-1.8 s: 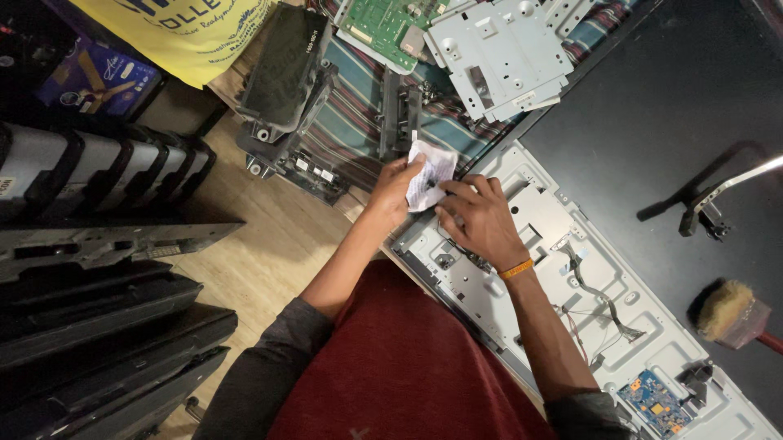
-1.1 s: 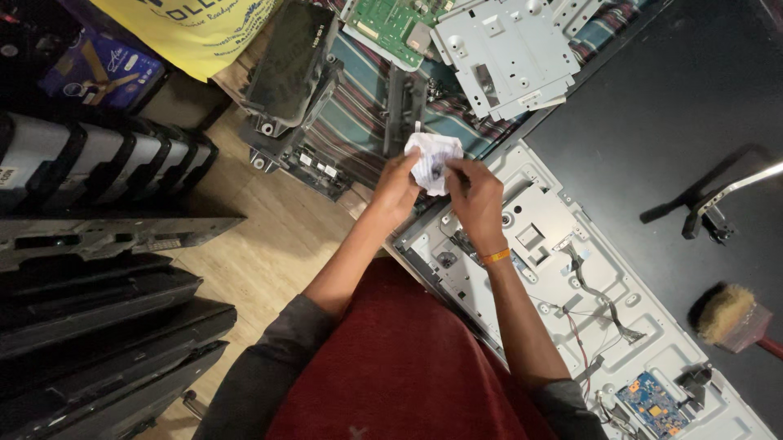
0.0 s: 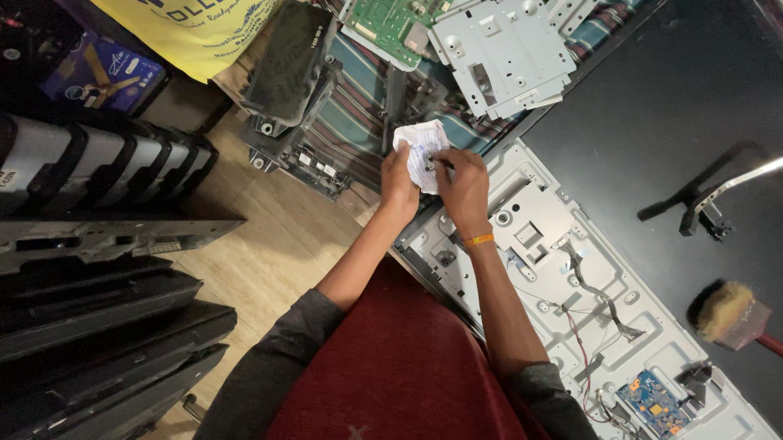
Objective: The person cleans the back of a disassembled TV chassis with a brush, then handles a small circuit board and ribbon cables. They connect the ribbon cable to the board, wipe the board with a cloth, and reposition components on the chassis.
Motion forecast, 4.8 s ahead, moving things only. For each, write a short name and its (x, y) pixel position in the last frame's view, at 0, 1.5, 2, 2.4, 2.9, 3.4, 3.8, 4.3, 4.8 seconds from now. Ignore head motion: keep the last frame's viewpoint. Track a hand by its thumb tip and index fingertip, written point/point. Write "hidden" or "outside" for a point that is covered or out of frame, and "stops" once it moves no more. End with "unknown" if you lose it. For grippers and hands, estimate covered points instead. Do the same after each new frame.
crumpled white paper packet: (421, 152) (424, 156) (427, 163) (470, 174) (714, 348) stops
left hand: (404, 142)/(419, 142) (408, 146)/(419, 143) (410, 145)/(421, 143) (439, 158)/(422, 134) (528, 227)/(530, 216) (654, 404)/(653, 396) (648, 419)/(640, 407) (637, 423)/(628, 413) (640, 424)/(631, 413)
right hand: (439, 165)/(437, 157) (436, 180)/(430, 167) (447, 160)/(448, 157) (536, 208)/(529, 209) (713, 424)/(708, 423) outside (674, 435)/(675, 424) stops

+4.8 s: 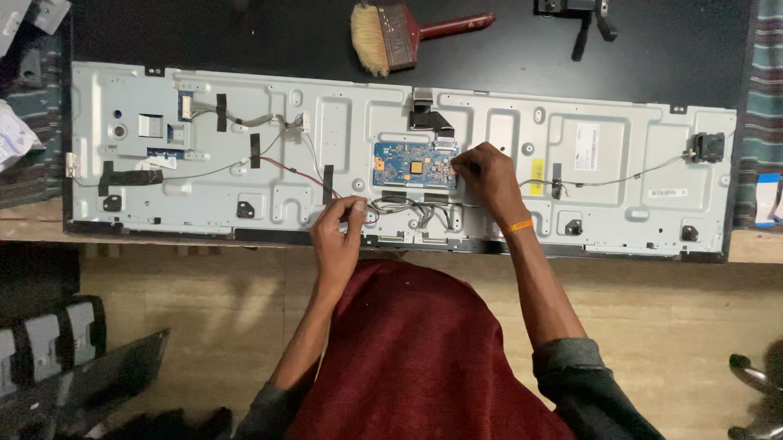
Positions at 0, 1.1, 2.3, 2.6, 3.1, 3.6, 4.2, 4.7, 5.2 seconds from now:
left hand: (360, 203)/(361, 200) (365, 204)/(366, 201) (365, 201)/(367, 198) (359, 201)/(360, 200) (353, 209)/(354, 207) (335, 221)/(337, 219) (326, 215)/(329, 210) stops
right hand: (456, 168)/(457, 162) (460, 169)/(461, 161) (503, 135)/(506, 134) (511, 144)/(514, 139) (439, 150)/(441, 142) (385, 151)/(385, 146) (385, 150)/(385, 146) (385, 143)/(382, 139) (385, 152)/(388, 140)

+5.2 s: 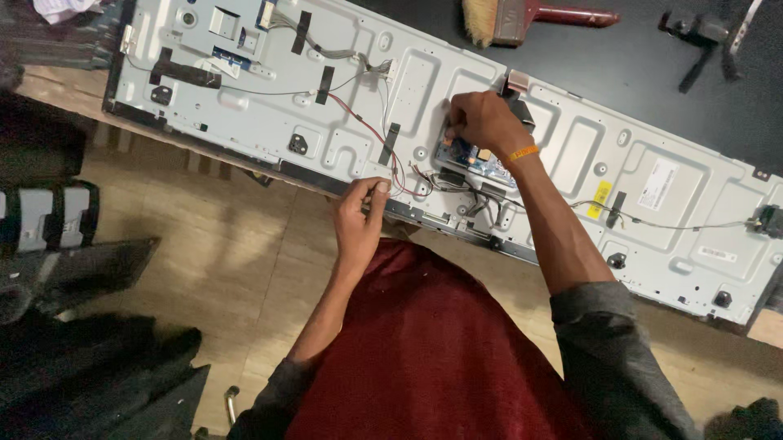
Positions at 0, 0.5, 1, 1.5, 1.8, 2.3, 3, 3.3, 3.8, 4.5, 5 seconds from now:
white ribbon cable with blue ends: hidden hidden hidden outside outside outside (680, 193) (609, 95) (579, 224) (490, 191) (478, 196)
white flat ribbon cable: hidden hidden hidden outside outside outside (672, 216) (582, 118) (595, 159) stops
black and red wire harness: (471, 191) (471, 191) (471, 191) (471, 191) (471, 191) (471, 191) (471, 191) (471, 191) (494, 133) (504, 130) (501, 147)
left hand: (385, 184)/(386, 181) (392, 187)/(395, 181) (547, 191)/(547, 183) (605, 229)/(598, 224) (559, 250)/(551, 244) (638, 312)/(630, 306) (531, 279)/(526, 269) (454, 197)/(468, 173) (487, 137)/(499, 122) (491, 142)/(509, 89) (437, 221)/(436, 211)
right hand: (451, 133)/(457, 122) (546, 127)/(545, 132) (638, 254)/(637, 252) outside outside outside (665, 199)/(667, 196) (595, 108)/(596, 102) (572, 227)/(581, 210) (486, 193)/(491, 190) (475, 198)/(480, 191)

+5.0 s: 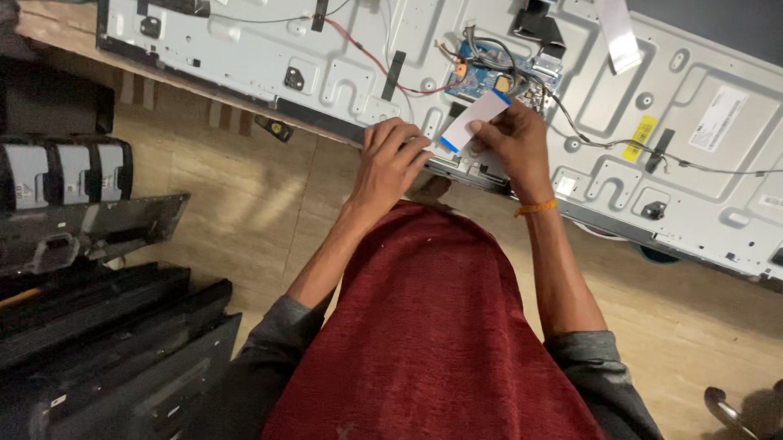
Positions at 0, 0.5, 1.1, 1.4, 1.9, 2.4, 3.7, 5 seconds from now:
left hand: (428, 155)/(426, 142) (428, 161)/(424, 145) (428, 160)/(424, 144) (429, 161)/(423, 144) (430, 162)/(423, 146) (430, 161)/(424, 145) (438, 177)/(444, 159) (428, 157)/(431, 143)
right hand: (473, 126)/(479, 119) (469, 127)/(477, 126) (465, 130)/(477, 129) (465, 130)/(476, 127) (464, 130)/(477, 132) (461, 134)/(476, 135) (456, 143)/(469, 135) (472, 130)/(476, 135)

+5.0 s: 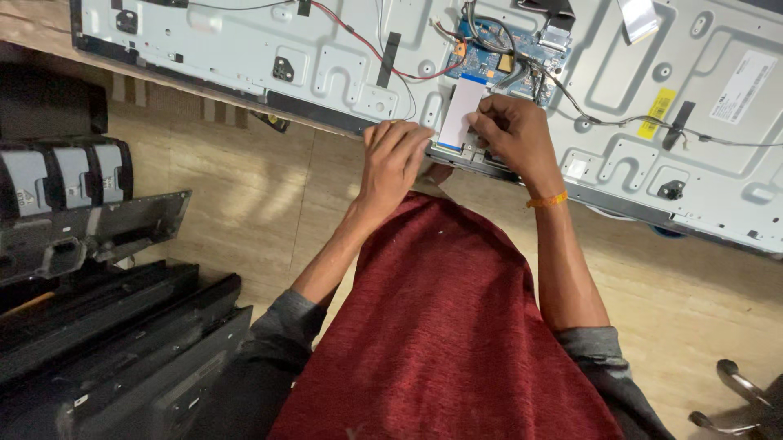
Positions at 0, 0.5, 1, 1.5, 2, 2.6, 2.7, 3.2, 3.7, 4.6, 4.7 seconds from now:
left hand: (427, 148)/(429, 133) (450, 155)/(446, 143) (452, 155)/(447, 148) (449, 129)/(446, 116) (452, 129)/(445, 127) (449, 132)/(439, 127) (451, 131)/(442, 128) (450, 128)/(445, 115) (440, 159)/(439, 135) (434, 161)/(439, 136) (431, 161)/(438, 132)
right hand: (471, 117)/(476, 123) (470, 112)/(475, 118) (471, 113)/(477, 119) (469, 126)/(476, 125) (467, 130)/(478, 126) (467, 130)/(481, 133) (469, 128)/(481, 131) (467, 129)/(479, 135) (460, 124)/(470, 116) (449, 140)/(463, 138) (449, 140)/(461, 136)

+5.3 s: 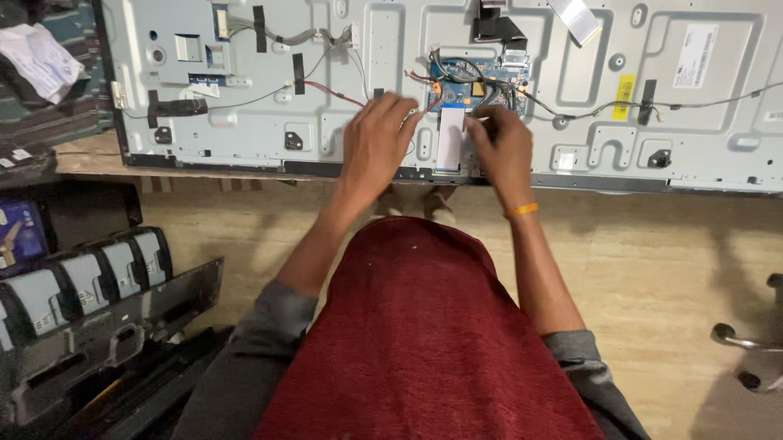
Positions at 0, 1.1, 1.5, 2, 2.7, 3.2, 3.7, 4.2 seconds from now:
white ribbon cable with blue ends: (450, 137) (445, 123) (444, 120) (444, 124) (445, 119) (439, 122) (442, 117) (438, 114)
black and red wire harness: (480, 79) (472, 62) (474, 68) (478, 69) (478, 67) (474, 69) (474, 65) (473, 63)
left hand: (419, 119)/(415, 105) (434, 107)/(448, 60) (429, 98)/(446, 68) (433, 89)/(449, 69) (433, 86)/(448, 68) stops
right hand: (468, 121)/(478, 112) (429, 126)/(447, 122) (431, 123)/(449, 116) (432, 124)/(449, 120) (438, 119)/(458, 110) (450, 112)/(453, 116) (437, 122)/(449, 112) (428, 130)/(436, 111)

